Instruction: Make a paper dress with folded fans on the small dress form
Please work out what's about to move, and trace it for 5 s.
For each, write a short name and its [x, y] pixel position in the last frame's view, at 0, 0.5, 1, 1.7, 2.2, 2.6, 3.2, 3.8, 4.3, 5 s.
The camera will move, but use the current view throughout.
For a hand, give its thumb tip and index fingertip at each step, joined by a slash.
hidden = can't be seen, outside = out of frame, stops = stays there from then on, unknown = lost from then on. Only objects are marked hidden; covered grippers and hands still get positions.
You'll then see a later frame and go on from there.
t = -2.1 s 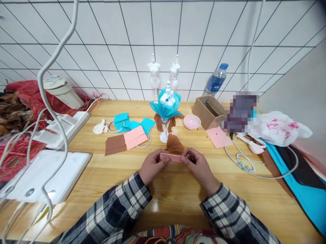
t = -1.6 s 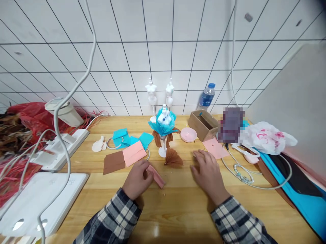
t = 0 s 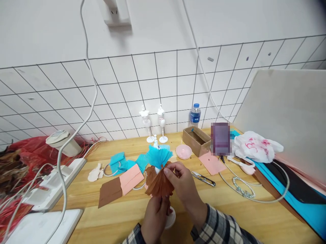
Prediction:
brown pleated paper fan: [162, 184] [164, 186] [166, 187] [170, 185] [167, 186] [158, 184] [160, 183] [163, 187] [156, 185] [154, 187]
small dress form with blue and brown paper dress: [159, 169] [162, 170] [162, 172] [166, 173] [164, 173] [155, 172] [158, 171] [166, 172] [160, 170] [160, 171]
left hand: [169, 191]/[168, 205] [171, 195]/[169, 208] [168, 198]/[169, 206] [172, 194]/[171, 194] [170, 195]/[170, 205] [165, 195]/[167, 205] [168, 197]/[168, 210] [172, 200]/[172, 217] [159, 201]/[158, 217] [159, 200]/[157, 214]
right hand: [166, 169]/[166, 171] [168, 170]/[169, 172] [169, 169]/[173, 175] [170, 168]/[174, 173] [169, 168]/[172, 177] [166, 179]/[171, 183] [173, 174]/[174, 176] [168, 179]/[160, 171] [181, 159]/[180, 160] [164, 175]/[168, 169]

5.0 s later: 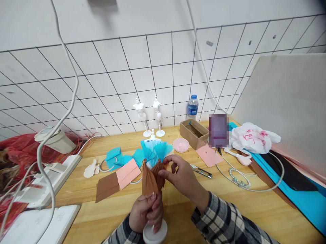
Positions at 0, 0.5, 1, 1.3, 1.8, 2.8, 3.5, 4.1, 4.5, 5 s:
folded pink paper strip: [146, 185] [146, 185] [146, 185] [150, 188] [163, 209] [142, 190] [141, 185] [144, 181] stops
brown pleated paper fan: [149, 182] [150, 160] [158, 156] stops
small dress form with blue and brown paper dress: [154, 166] [146, 150] [155, 147] stops
black metal thread snips: [202, 171] [193, 166] [196, 166] [196, 163] [168, 193] [184, 175] stops
left hand: [154, 194]/[153, 208] [155, 163]/[157, 170] [163, 163]/[163, 162] [147, 180]/[147, 172] [158, 186]/[154, 186] [144, 177]/[145, 178] [144, 175]/[144, 176] [147, 173]/[147, 179] [150, 173]/[149, 178] [150, 175]/[151, 178]
right hand: [159, 170]/[163, 164] [191, 168]/[191, 163] [194, 166]/[195, 168] [194, 162]/[196, 163] [161, 195]/[162, 189] [181, 178]/[181, 170] outside/[160, 236] [174, 191]/[172, 195] [194, 129]/[193, 122] [189, 156]/[189, 152]

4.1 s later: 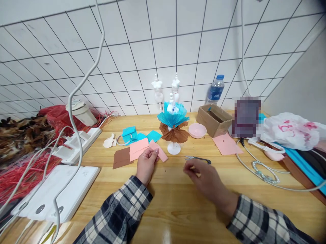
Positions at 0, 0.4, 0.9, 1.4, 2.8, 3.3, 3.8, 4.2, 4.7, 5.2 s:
folded pink paper strip: [159, 151] [162, 152] [162, 153] [179, 171] [183, 170] [180, 177] [177, 166] [184, 176] [181, 168] [173, 166]
left hand: [160, 149]/[159, 154] [162, 150]/[161, 155] [163, 152]/[162, 155] [178, 169]/[176, 173] [182, 175]/[181, 166] [171, 168]/[177, 169] [178, 166]/[175, 165] [181, 172]/[181, 172] [179, 170]/[179, 170] [177, 171]/[179, 172]
right hand: [186, 169]/[184, 172] [216, 111]/[215, 103] [208, 136]/[208, 133] [177, 167]/[178, 162] [188, 163]/[188, 163] [180, 172]/[184, 181] [178, 170]/[179, 173] [183, 167]/[182, 167] [184, 169]/[182, 167] [187, 174]/[180, 177]

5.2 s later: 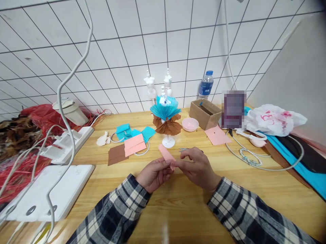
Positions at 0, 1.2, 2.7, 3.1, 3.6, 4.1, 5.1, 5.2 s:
folded pink paper strip: [167, 155] [170, 156] [157, 149] [158, 150] [158, 152] [159, 152] [157, 149] [158, 149]
black metal thread snips: [184, 150] [185, 158] [176, 160] [173, 162] stops
left hand: [171, 161]/[173, 163] [176, 161]/[175, 158] [166, 152]/[164, 152] [168, 153]/[166, 153] [167, 154]/[166, 154] [168, 154]/[167, 155] [165, 153]/[163, 152] [165, 153]/[164, 153]
right hand: [180, 163]/[174, 166] [178, 162]/[183, 165] [177, 158]/[175, 164] [172, 164]/[171, 167] [171, 164]/[170, 167] [172, 163]/[171, 166] [174, 160]/[176, 169] [173, 161]/[177, 171]

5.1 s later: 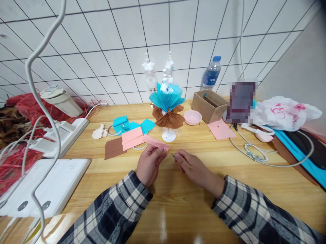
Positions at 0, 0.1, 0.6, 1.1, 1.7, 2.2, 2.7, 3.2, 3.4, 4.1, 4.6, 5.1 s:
folded pink paper strip: [156, 143] [158, 143] [163, 145] [164, 146] [162, 144] [160, 146] [161, 146] [161, 146] [159, 145] [163, 144] stops
left hand: [165, 148]/[163, 147] [165, 148]/[164, 148] [170, 151]/[169, 152] [171, 152]/[169, 151] [169, 150]/[168, 150] [169, 150]/[168, 149] [171, 150]/[170, 150] [170, 150]/[169, 150] [168, 149]/[168, 149] [170, 151]/[169, 150] stops

